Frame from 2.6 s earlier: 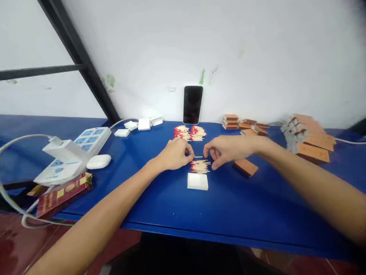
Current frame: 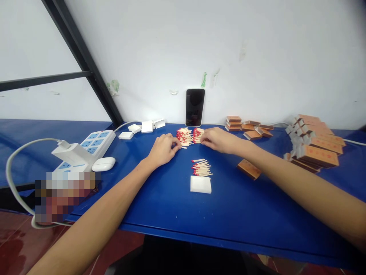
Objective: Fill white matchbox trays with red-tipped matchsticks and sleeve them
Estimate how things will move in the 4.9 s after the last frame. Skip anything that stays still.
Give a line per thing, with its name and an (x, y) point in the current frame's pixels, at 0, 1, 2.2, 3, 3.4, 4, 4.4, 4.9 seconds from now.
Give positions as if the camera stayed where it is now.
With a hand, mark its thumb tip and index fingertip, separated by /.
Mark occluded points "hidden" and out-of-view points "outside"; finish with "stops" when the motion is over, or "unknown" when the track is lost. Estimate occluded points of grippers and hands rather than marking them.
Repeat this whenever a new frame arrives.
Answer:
left hand: (180, 146)/(180, 148) (179, 144)/(179, 144) (181, 145)/(180, 146) (180, 145)/(181, 146) (181, 148)/(181, 150) (183, 149)/(184, 152) (185, 151)/(185, 155) (193, 153)/(195, 155)
right hand: (203, 143)/(203, 146) (202, 160)/(202, 164) (201, 144)/(199, 145) (201, 152)/(201, 155) (196, 149)/(196, 150) (211, 149)/(211, 151) (212, 147)/(213, 150) (209, 143)/(207, 145)

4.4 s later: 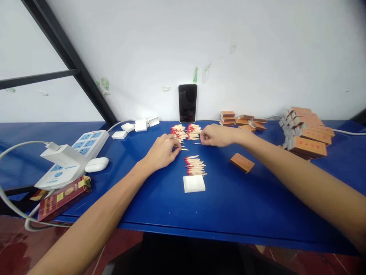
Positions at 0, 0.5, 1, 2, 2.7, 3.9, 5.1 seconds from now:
white matchbox tray: (194, 183) (194, 183) (194, 183) (194, 183) (194, 183) (192, 189) (192, 191)
bunch of red-tipped matchsticks: (195, 166) (195, 166) (195, 166) (195, 166) (195, 166) (193, 161) (192, 184)
left hand: (179, 148)/(179, 151) (186, 150)/(189, 151) (174, 144)/(175, 142) (180, 145)/(180, 146) (175, 142)/(175, 142) (193, 201)/(189, 183) (185, 185)/(185, 188)
right hand: (206, 143)/(207, 146) (203, 139)/(201, 141) (200, 148)/(199, 151) (197, 138)/(198, 142) (195, 147)/(196, 151) (197, 171)/(198, 160) (194, 184)/(197, 191)

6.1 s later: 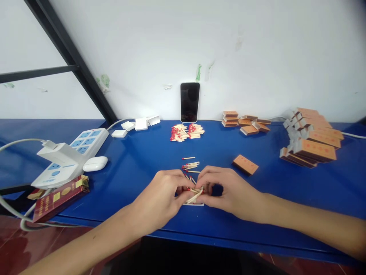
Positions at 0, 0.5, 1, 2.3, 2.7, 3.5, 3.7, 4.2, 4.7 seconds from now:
white matchbox tray: (194, 198) (194, 198) (194, 196) (196, 200) (197, 207) (195, 212) stops
bunch of red-tipped matchsticks: (194, 192) (196, 192) (193, 192) (196, 200) (197, 206) (194, 210) stops
left hand: (195, 191)/(199, 197) (190, 207)/(201, 199) (194, 204)/(191, 190) (174, 188)/(174, 193) (184, 203)/(185, 208) (189, 192)/(194, 200) (188, 189)/(190, 199) (179, 192)/(180, 197) (175, 191)/(173, 198)
right hand: (197, 201)/(195, 195) (202, 199)/(198, 189) (200, 195)/(198, 201) (195, 179)/(190, 186) (197, 184)/(196, 187) (193, 213)/(190, 218) (196, 214)/(189, 213) (200, 250)/(193, 212) (199, 221)/(197, 223)

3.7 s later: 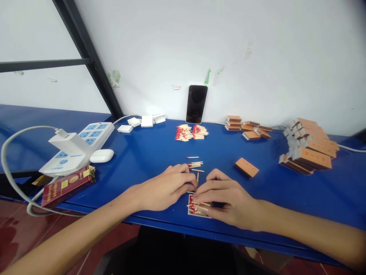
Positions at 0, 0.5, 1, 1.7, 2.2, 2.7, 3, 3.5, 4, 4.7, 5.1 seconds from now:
white matchbox tray: (198, 206) (201, 207) (199, 206) (208, 198) (205, 196) (202, 200) (199, 202) (199, 199) (195, 201) stops
bunch of red-tipped matchsticks: (197, 205) (200, 207) (198, 205) (207, 196) (205, 195) (202, 199) (199, 201) (199, 199) (195, 200) stops
left hand: (193, 185)/(194, 195) (184, 187)/(184, 192) (181, 185)/(178, 193) (197, 192)/(197, 200) (203, 209)/(209, 191) (196, 212)/(203, 198) (190, 214)/(200, 195) (189, 213)/(194, 190) (182, 210)/(195, 202) (188, 167)/(189, 160) (194, 167)/(191, 169)
right hand: (200, 209)/(193, 206) (202, 242)/(197, 206) (203, 214)/(200, 216) (220, 206)/(210, 203) (213, 204)/(206, 197) (209, 213)/(203, 199) (205, 214)/(201, 199) (204, 208)/(200, 195) (204, 215)/(196, 206) (203, 182)/(205, 183) (202, 170)/(201, 171)

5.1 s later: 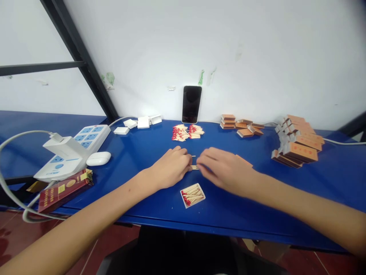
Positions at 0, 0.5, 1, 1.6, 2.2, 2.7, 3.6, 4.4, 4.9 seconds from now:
white matchbox tray: (193, 196) (193, 196) (192, 194) (196, 193) (194, 193) (196, 194) (193, 196) (203, 214) hidden
orange matchbox sleeve: (245, 160) (245, 160) (245, 160) (245, 160) (245, 160) (223, 205) (208, 195) (221, 222) (293, 169)
small bunch of red-tipped matchsticks: (193, 167) (181, 175) (179, 174) (194, 188) hidden hidden hidden hidden hidden
left hand: (192, 166)/(189, 168) (169, 180)/(176, 181) (172, 174)/(174, 179) (197, 193)/(198, 190) (190, 202)/(194, 183) (188, 203)/(187, 191) (189, 206)/(192, 190) (198, 234)/(226, 214) (162, 150)/(162, 132)
right hand: (199, 168)/(198, 169) (199, 166)/(200, 173) (205, 201)/(188, 184) (203, 205)/(200, 188) (206, 186)/(204, 186) (227, 214)/(217, 202) (212, 208)/(206, 194) (230, 247)/(226, 219) (291, 184)/(284, 171)

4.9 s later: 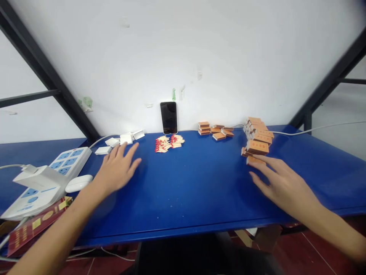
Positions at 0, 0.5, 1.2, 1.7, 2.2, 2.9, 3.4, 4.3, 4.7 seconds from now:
white matchbox tray: (138, 134) (139, 138) (152, 164) (174, 188) stops
orange matchbox sleeve: (219, 137) (215, 136) (209, 150) (209, 150) (209, 150) (209, 150) (209, 150) (209, 150) hidden
red-tipped matchstick: hidden hidden hidden hidden (167, 166) (181, 170) stops
red-tipped matchstick: hidden hidden hidden hidden hidden hidden hidden (164, 158) (178, 168)
left hand: (143, 165)/(142, 148) (137, 140)/(133, 134) (148, 171)/(146, 164) (161, 151)/(160, 153) (162, 164)/(162, 167) (179, 167)/(178, 171) (157, 153)/(159, 153) (161, 157)/(160, 159) (175, 165)/(177, 168)
right hand: (253, 174)/(246, 164) (209, 143)/(208, 138) (172, 151)/(168, 149) (177, 147)/(178, 150) (178, 172)/(185, 172) (178, 154)/(180, 158) (166, 153)/(167, 157) (175, 164)/(178, 166) (178, 146)/(179, 148)

